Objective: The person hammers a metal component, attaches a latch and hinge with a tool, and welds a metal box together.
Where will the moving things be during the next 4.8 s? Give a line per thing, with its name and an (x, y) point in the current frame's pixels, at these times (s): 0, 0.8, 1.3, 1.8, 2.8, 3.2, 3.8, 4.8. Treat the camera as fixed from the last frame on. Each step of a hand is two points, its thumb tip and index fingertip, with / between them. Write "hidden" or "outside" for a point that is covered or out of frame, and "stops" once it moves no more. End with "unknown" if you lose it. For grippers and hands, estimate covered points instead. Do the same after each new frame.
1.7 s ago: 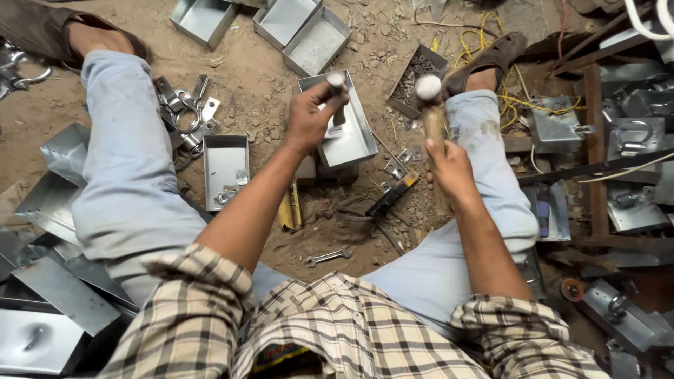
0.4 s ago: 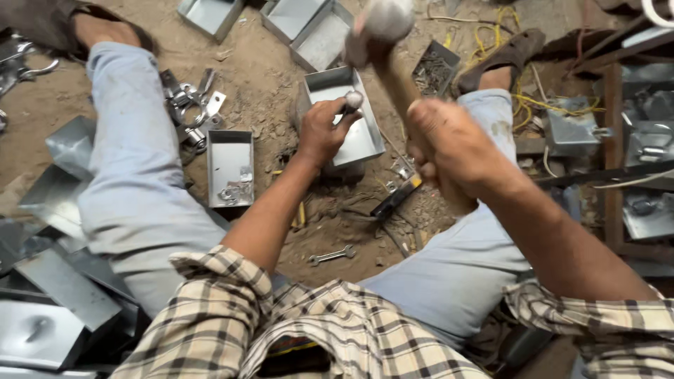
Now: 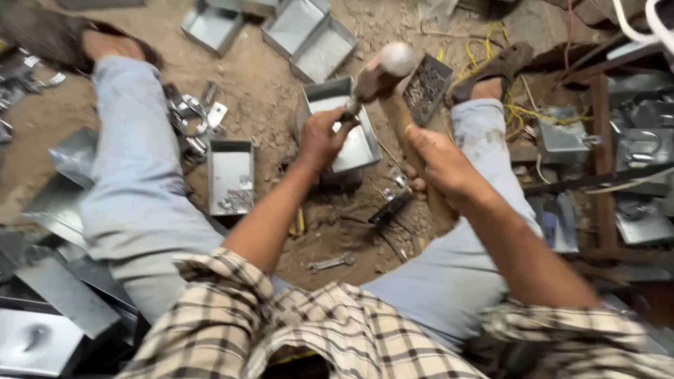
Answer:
wooden-handled hammer: (403, 121) (441, 182) (440, 187) (427, 194) (414, 214) (402, 232) stops
dark steel chisel: (349, 114) (270, 241) (277, 275) stops
chrome ring latch: hidden hidden hidden (183, 104) (194, 128) (296, 218) (280, 209) (286, 195)
small open-ended wrench: (331, 263) (331, 263) (331, 263) (331, 263) (331, 263) (331, 263) (331, 263) (326, 277)
left hand: (355, 123)/(350, 112) (283, 215)/(282, 214) (291, 220)/(280, 208) (197, 120)/(201, 118) (191, 127)/(183, 115) (271, 187)/(265, 178) (256, 180)/(280, 195) (267, 173)/(286, 183)
right hand: (407, 134)/(403, 156) (437, 172)/(432, 183) (428, 192)/(430, 196) (422, 207)/(437, 203) (410, 191)/(412, 183) (319, 233)/(310, 223) (332, 252)/(330, 249) (336, 270)/(336, 268)

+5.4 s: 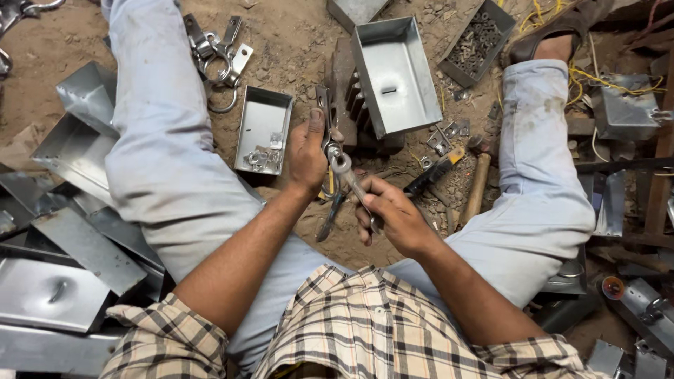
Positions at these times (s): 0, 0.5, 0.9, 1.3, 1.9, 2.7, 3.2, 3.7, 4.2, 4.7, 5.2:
chrome ring latch: (330, 142) (318, 142) (320, 142) (311, 149) (320, 150) (343, 158) (355, 196) (341, 143) (337, 137) (350, 152) (354, 153)
small open-ended wrench: (355, 187) (340, 191) (336, 197) (334, 206) (343, 198) (365, 194) (388, 200) (391, 186) (441, 150) (406, 160) (405, 160)
left hand: (311, 113)/(336, 140) (298, 119)/(328, 138) (296, 128)/(329, 137) (285, 135)/(321, 143) (298, 135)/(328, 142) (338, 127)/(341, 164) (373, 161)/(358, 192) (344, 136)/(351, 133) (309, 114)/(343, 127) (348, 142)/(362, 140) (348, 139)/(356, 131)
right hand: (365, 197)/(358, 203) (348, 192)/(337, 209) (345, 191)/(329, 211) (345, 199)/(329, 223) (353, 197)/(347, 230) (371, 199)/(383, 221) (401, 208)/(427, 201) (393, 196)/(386, 209) (432, 193)/(423, 182) (400, 174)/(388, 178) (402, 172)/(387, 177)

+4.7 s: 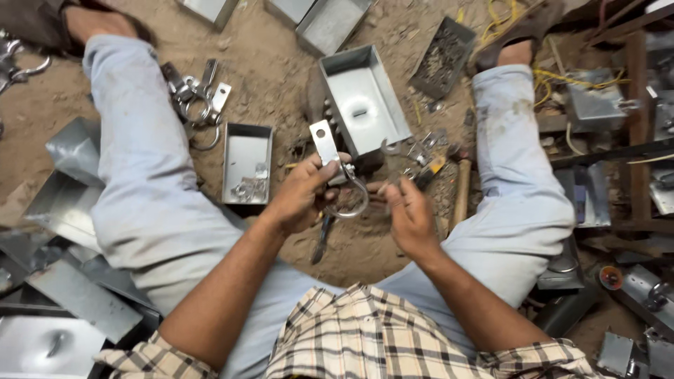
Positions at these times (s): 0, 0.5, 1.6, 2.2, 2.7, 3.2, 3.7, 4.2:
chrome ring latch: (337, 171) (340, 171) (348, 211) (309, 154) (332, 81) (343, 88) stops
small open-ended wrench: (392, 174) (390, 174) (358, 235) stops
left hand: (334, 161)/(348, 158) (333, 159)/(341, 149) (350, 242)/(352, 213) (271, 138)/(288, 153) (299, 44)/(313, 60) (331, 60)/(334, 65) stops
right hand: (388, 187)/(377, 192) (389, 186)/(375, 192) (376, 194)/(376, 179) (385, 132)/(395, 110) (382, 132)/(381, 126) (380, 121)/(382, 121) (433, 143)/(431, 138) (396, 167)/(396, 163)

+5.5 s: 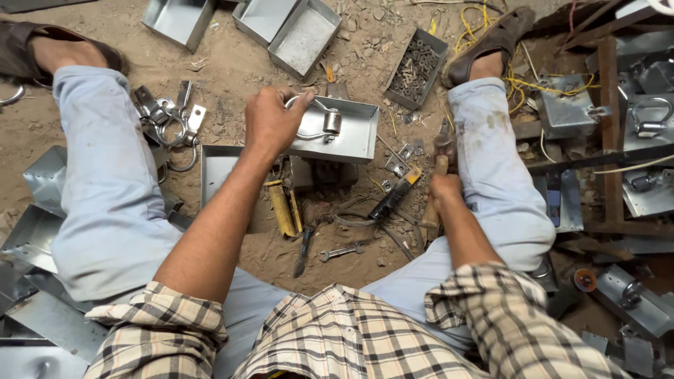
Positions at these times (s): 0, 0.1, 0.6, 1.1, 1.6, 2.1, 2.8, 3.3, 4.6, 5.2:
wooden-handled hammer: (439, 175) (438, 166) (395, 169) (381, 167) (403, 139) (374, 158) (420, 136) (412, 142) (372, 165) (385, 157)
slotted sheet-metal box: (331, 128) (331, 128) (331, 128) (331, 128) (331, 128) (331, 128) (331, 128) (331, 128) (320, 137) (329, 137)
chrome ring latch: (321, 120) (319, 120) (322, 126) (326, 138) (326, 127) (323, 125) (328, 132) (330, 129) (317, 136) (326, 138)
left hand: (308, 96)/(301, 106) (309, 97)/(301, 103) (315, 101)/(301, 98) (320, 102)/(303, 112) (316, 102)/(302, 103) (319, 103)/(300, 109) (320, 107)/(300, 109) (320, 108)/(300, 114) (297, 129)/(292, 92) (300, 127)/(288, 98)
right hand: (430, 169)/(429, 176) (433, 160)/(429, 172) (394, 165)/(392, 181) (372, 153)/(375, 170) (402, 152)/(393, 167) (367, 155)/(371, 170) (422, 153)/(406, 167) (407, 152)/(394, 164) (369, 156)/(375, 177) (383, 153)/(383, 175)

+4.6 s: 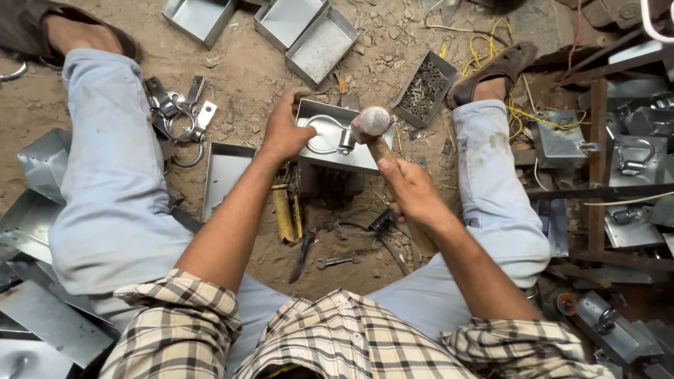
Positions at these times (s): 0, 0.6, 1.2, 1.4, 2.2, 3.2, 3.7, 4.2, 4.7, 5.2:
wooden-handled hammer: (390, 168) (404, 162) (382, 156) (392, 150) (394, 156) (374, 253) (374, 249) stops
slotted sheet-metal box: (343, 137) (346, 139) (346, 133) (345, 137) (341, 134) (345, 141) (351, 144) (351, 146) (343, 144) (362, 137)
chrome ring latch: (332, 137) (338, 140) (333, 136) (336, 137) (334, 131) (327, 136) (329, 139) (342, 134) (343, 128) (339, 134)
left hand: (313, 129)/(312, 92) (314, 128)/(305, 98) (313, 129)/(305, 104) (309, 126)/(303, 95) (303, 123)/(301, 89) (286, 173)/(307, 142) (293, 181)/(311, 148) (344, 133)/(345, 129) (350, 92)/(359, 91) (332, 134)/(342, 136)
right hand: (386, 160)/(389, 181) (402, 158)/(398, 178) (377, 145)/(380, 170) (389, 145)/(391, 170) (389, 151)/(390, 173) (364, 241)/(367, 251) (359, 236)/(361, 245) stops

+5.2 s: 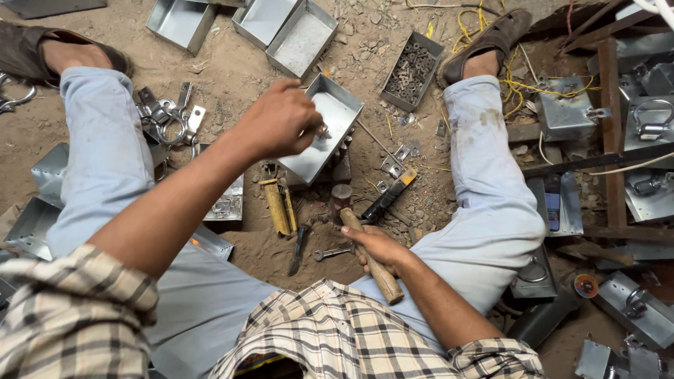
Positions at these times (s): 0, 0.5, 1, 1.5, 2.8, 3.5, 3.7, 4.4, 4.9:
wooden-handled hammer: (362, 239) (385, 233) (355, 152) (349, 155) (419, 157) (371, 203) (295, 218) (263, 250) (287, 259)
slotted sheet-metal box: (318, 128) (322, 132) (327, 137) (325, 139) (305, 123) (174, 127) (154, 126) (160, 111) (243, 126)
chrome ring latch: (316, 128) (313, 144) (316, 148) (313, 154) (300, 130) (188, 100) (168, 96) (187, 87) (266, 104)
left hand: (309, 130)/(319, 130) (321, 180)/(297, 170) (323, 179)/(296, 175) (322, 180)/(300, 174) (323, 174)/(288, 155) (83, 163)/(140, 133) (60, 163)/(123, 137) (60, 141)/(119, 118) (147, 135)/(204, 115)
right hand: (345, 231)/(353, 241) (383, 212)/(379, 232) (372, 128)/(365, 155) (361, 137)/(360, 165) (410, 158)/(414, 156) (382, 211)/(392, 186) (333, 239)/(330, 204) (306, 239)/(304, 232) (396, 178)/(393, 190)

